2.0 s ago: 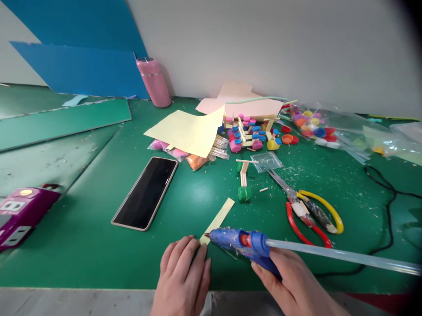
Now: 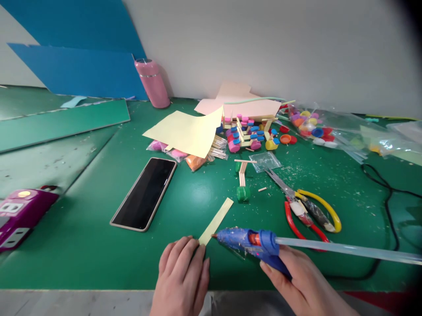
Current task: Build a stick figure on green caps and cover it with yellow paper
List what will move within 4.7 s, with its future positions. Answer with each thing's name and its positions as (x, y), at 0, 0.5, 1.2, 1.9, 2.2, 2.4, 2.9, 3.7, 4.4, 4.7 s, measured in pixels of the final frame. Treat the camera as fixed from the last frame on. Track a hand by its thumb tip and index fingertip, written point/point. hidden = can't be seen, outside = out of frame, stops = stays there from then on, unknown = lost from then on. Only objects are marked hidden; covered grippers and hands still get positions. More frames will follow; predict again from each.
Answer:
blue hot glue gun: (258, 242) (265, 230) (253, 244) (253, 244) (258, 241) (271, 227) (325, 178) (316, 185) stops
yellow paper strip: (216, 222) (215, 222) (215, 223) (215, 223) (215, 223) (215, 223) (214, 222) (211, 249) (211, 262) (223, 238)
left hand: (201, 263)/(207, 248) (201, 263)/(206, 249) (200, 262)/(206, 248) (201, 263)/(206, 248) (201, 263)/(206, 248) (201, 262)/(207, 247) (200, 262)/(205, 248) (197, 300)/(200, 285) (181, 306)/(196, 292) unknown
right hand: (270, 264)/(256, 249) (271, 251)/(260, 238) (267, 264)/(251, 250) (266, 263)/(251, 252) (268, 260)/(256, 249) (272, 252)/(265, 239) (329, 193)/(325, 192) (263, 240)/(257, 230) (269, 243)/(261, 231) (275, 230)/(268, 217)

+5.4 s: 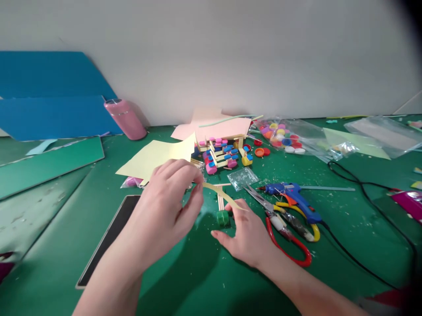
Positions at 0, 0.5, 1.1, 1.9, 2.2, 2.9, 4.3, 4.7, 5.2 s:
yellow paper strip: (222, 193) (219, 196) (229, 199) (226, 206) (226, 211) (224, 205) stops
stick figure on green caps: (222, 205) (224, 217) stops
left hand: (199, 188)/(203, 191) (199, 184)/(205, 187) (211, 191)/(214, 197) (216, 191)/(217, 199) (223, 187)/(227, 195) (226, 183)/(227, 185) (220, 198)/(224, 202) (222, 196)/(220, 206) (212, 204)/(205, 209)
right hand: (219, 229)/(226, 211) (228, 239)/(236, 228) (250, 213)/(243, 208) (239, 215)/(236, 221) (232, 213)/(232, 218) (227, 210)/(228, 217) (229, 211)/(229, 216) stops

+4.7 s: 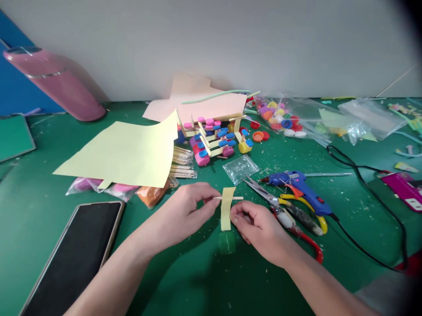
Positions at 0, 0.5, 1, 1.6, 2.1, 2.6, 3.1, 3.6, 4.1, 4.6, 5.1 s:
left hand: (223, 200)/(220, 212) (208, 211)/(200, 221) (225, 248)/(228, 228) (228, 249)/(229, 230) (228, 250)/(229, 232) (228, 248)/(230, 229) (228, 249)/(230, 232) stops
right hand: (230, 214)/(231, 223) (232, 216)/(232, 224) (233, 214)/(234, 222) (233, 215)/(232, 221) (232, 214)/(231, 222) (233, 214)/(232, 222) (233, 215)/(232, 221) (233, 216)/(232, 223) (233, 216)/(232, 214) (230, 213)/(229, 217) (229, 212)/(228, 215)

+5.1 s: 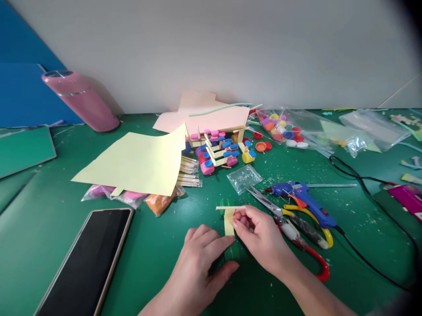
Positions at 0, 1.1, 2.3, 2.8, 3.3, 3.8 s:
right hand: (234, 221)/(232, 224) (238, 235)/(223, 222) (241, 237)/(222, 224) (241, 232)/(223, 221) (243, 233)/(225, 221) (243, 231)/(228, 224)

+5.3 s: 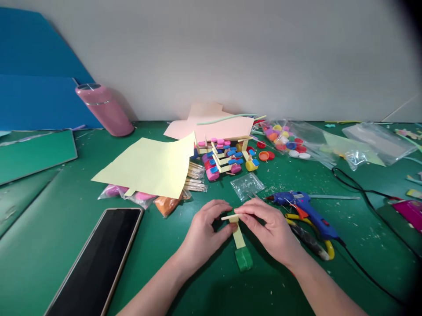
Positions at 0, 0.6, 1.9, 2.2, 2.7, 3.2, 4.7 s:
yellow paper strip: (237, 230) (238, 231) (237, 235) (236, 235) (237, 234) (236, 233) (227, 233)
stick figure on green caps: (239, 240) (240, 240) (238, 245) (236, 245) (237, 244) (237, 243) (229, 244)
left hand: (235, 223)/(237, 212) (235, 223)/(238, 212) (237, 224)/(234, 211) (237, 225)/(236, 211) (237, 222)/(239, 215) (237, 221)/(241, 215) (232, 223)/(224, 198)
right hand: (243, 215)/(234, 216) (245, 216)/(238, 215) (247, 219)/(234, 214) (249, 222)/(235, 213) (250, 222)/(235, 214) (249, 222)/(235, 214) (241, 237)/(238, 208)

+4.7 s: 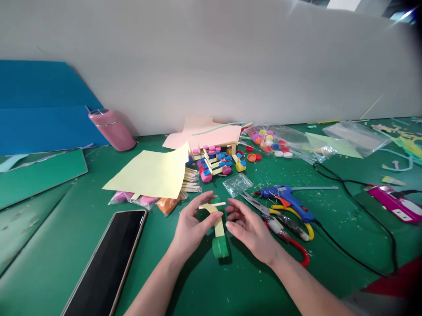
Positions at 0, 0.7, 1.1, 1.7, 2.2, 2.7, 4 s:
yellow paper strip: (218, 221) (222, 239) (224, 229) (220, 223) (218, 223) (220, 219) (217, 216)
stick figure on green caps: (219, 230) (226, 234) (226, 236) (222, 234) (220, 233) (219, 236) (217, 235)
left hand: (220, 212)/(214, 194) (224, 228)/(223, 200) (223, 223)/(219, 198) (222, 212)/(218, 199) (218, 213)/(217, 204) (222, 215)/(220, 203) (222, 212)/(221, 208)
right hand: (228, 223)/(227, 201) (227, 234)/(223, 243) (222, 235)/(221, 244) (222, 231)/(218, 238) (264, 235)/(257, 221) (224, 268)/(219, 245) (246, 252)/(242, 234)

